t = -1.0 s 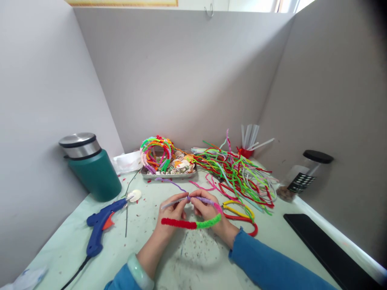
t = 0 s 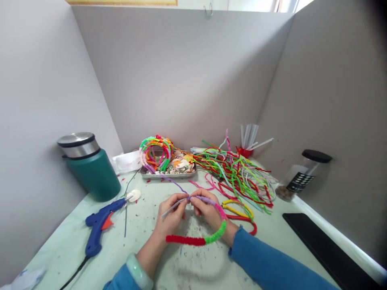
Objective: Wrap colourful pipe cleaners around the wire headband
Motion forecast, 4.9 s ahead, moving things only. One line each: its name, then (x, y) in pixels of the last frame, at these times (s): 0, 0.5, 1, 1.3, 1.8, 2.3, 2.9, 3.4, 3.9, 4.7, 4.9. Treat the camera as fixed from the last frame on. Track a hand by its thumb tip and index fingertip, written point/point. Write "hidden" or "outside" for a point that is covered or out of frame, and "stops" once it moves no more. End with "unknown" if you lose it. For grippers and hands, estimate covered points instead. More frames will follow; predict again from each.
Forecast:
wire headband wrapped in red, green and pink: (223, 216) (223, 214) (222, 214) (225, 214) (222, 218) (220, 217) (219, 192) (217, 180) (215, 181) stops
purple pipe cleaner: (181, 189) (177, 188) (169, 193) (187, 199) (188, 200) (188, 205) (188, 209) (188, 209) (181, 219) (171, 194) (174, 194)
left hand: (188, 200)/(189, 198) (188, 201)/(191, 199) (188, 200)/(188, 201) (189, 200)/(189, 201) (188, 199)/(189, 202) (189, 198)/(186, 199) (189, 202)/(189, 200) (194, 203)/(191, 201) (191, 201)/(189, 202) (188, 198)/(183, 204) (187, 196)/(182, 205)

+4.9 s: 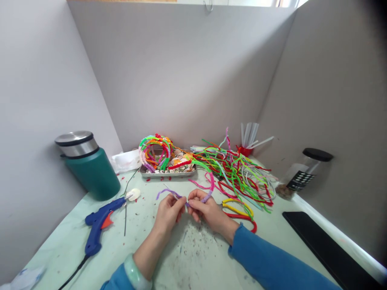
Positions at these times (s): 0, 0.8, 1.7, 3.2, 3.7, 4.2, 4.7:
wire headband wrapped in red, green and pink: (212, 180) (212, 177) (214, 180) (220, 182) (217, 180) (213, 183) (210, 183)
purple pipe cleaner: (173, 193) (181, 193) (187, 203) (187, 205) (188, 221) (175, 195) (172, 189)
left hand: (187, 195)/(182, 203) (189, 199)/(190, 204) (188, 197)/(187, 207) (189, 201)/(189, 198) (191, 204)/(191, 202) (188, 200)/(185, 200) (183, 199)/(181, 196)
right hand: (190, 202)/(190, 201) (194, 195)/(194, 198) (190, 198)/(192, 198) (194, 196)/(194, 199) (193, 198)/(192, 199) (190, 200)/(190, 200) (188, 203)/(188, 199)

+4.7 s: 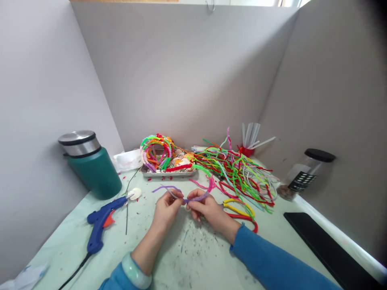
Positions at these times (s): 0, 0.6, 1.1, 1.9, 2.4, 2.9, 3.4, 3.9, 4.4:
wire headband wrapped in red, green and pink: (211, 183) (205, 174) (206, 177) (211, 205) (214, 186) (217, 175) (207, 178) (201, 179) (209, 176)
purple pipe cleaner: (173, 188) (176, 194) (182, 196) (158, 202) (183, 199) (180, 190) (174, 202) (174, 201) (180, 193)
left hand: (184, 198)/(182, 196) (187, 196)/(185, 207) (184, 195)/(182, 209) (185, 197)/(183, 213) (186, 197)/(185, 208) (187, 203)/(192, 202) (191, 200)/(191, 197) (192, 203)/(191, 201) (189, 200)/(186, 201)
right hand: (189, 203)/(189, 199) (196, 192)/(196, 194) (193, 195)/(193, 195) (192, 201)/(186, 200) (190, 199)/(189, 200) (199, 188)/(196, 194) (196, 194)/(194, 204) (195, 197)/(194, 206) (191, 200)/(190, 205)

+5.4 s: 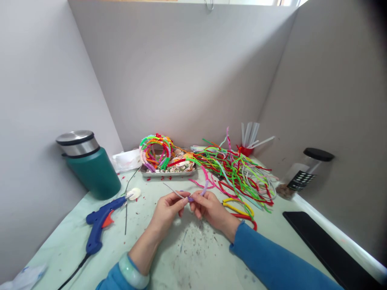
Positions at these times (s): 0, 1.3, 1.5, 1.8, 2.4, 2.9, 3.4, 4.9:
wire headband wrapped in red, green and pink: (206, 175) (209, 174) (209, 174) (204, 177) (198, 180) (199, 176) (204, 173) (206, 171)
purple pipe cleaner: (190, 199) (180, 213) (179, 215) (185, 210) (183, 212) (190, 192) (182, 188) (190, 197)
left hand: (189, 199)/(190, 196) (190, 197)/(187, 206) (189, 196)/(186, 207) (188, 197)/(189, 196) (193, 203)/(187, 198) (190, 202)/(184, 201) (187, 198)/(182, 201) (188, 196)/(186, 203)
right hand: (193, 194)/(191, 203) (191, 198)/(188, 197) (191, 197)/(189, 201) (197, 190)/(194, 198) (195, 195)/(193, 200) (191, 200)/(190, 204) (188, 201)/(188, 201) (191, 197)/(190, 195)

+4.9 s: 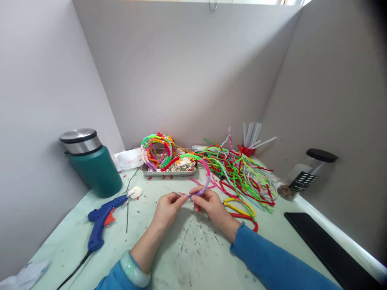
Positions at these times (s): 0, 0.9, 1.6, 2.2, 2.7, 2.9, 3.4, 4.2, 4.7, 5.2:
wire headband wrapped in red, green and pink: (207, 171) (204, 175) (197, 180) (196, 179) (201, 177) (201, 176) (204, 172) (202, 169) (205, 168) (207, 170)
purple pipe cleaner: (191, 196) (179, 211) (184, 208) (190, 196) (187, 188) (187, 188) (182, 186) (185, 191) (189, 196) (185, 202)
left hand: (190, 195)/(188, 202) (186, 193)/(186, 203) (189, 198)/(190, 191) (188, 197)/(186, 196) (185, 192)/(187, 197) (186, 193)/(186, 199) (184, 194)/(180, 199) (187, 193)/(189, 197) (188, 193)/(184, 207) (188, 193)/(187, 204)
right hand: (192, 196)/(192, 194) (197, 191)/(193, 196) (199, 189)/(196, 196) (196, 192)/(193, 199) (196, 191)/(192, 197) (196, 191)/(192, 197) (192, 198)/(187, 199) (197, 190)/(193, 192) (195, 193)/(195, 193) (193, 194)/(193, 195)

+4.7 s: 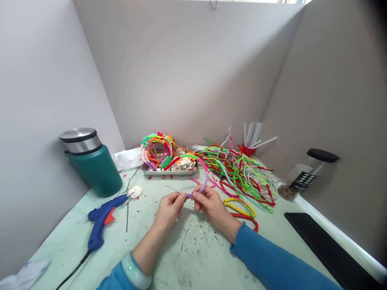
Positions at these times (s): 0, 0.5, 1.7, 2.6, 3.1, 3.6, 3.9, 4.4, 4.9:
wire headband wrapped in red, green and pink: (205, 168) (208, 170) (196, 175) (208, 173) (200, 176) (201, 176) (205, 173) (205, 173) (197, 177)
purple pipe cleaner: (189, 196) (185, 202) (195, 204) (186, 191) (187, 192) (183, 196) (182, 193) (182, 193) (183, 200)
left hand: (188, 193)/(184, 207) (188, 193)/(187, 204) (191, 198)/(190, 196) (186, 198)/(185, 196) (185, 201)/(185, 183) (187, 195)/(186, 196) (187, 194)/(188, 195) (189, 194)/(187, 193) (190, 198)/(190, 195)
right hand: (195, 193)/(195, 193) (193, 194)/(194, 195) (195, 194)/(195, 197) (190, 200)/(190, 201) (195, 197)/(193, 198) (196, 197)/(196, 197) (198, 191)/(198, 193) stops

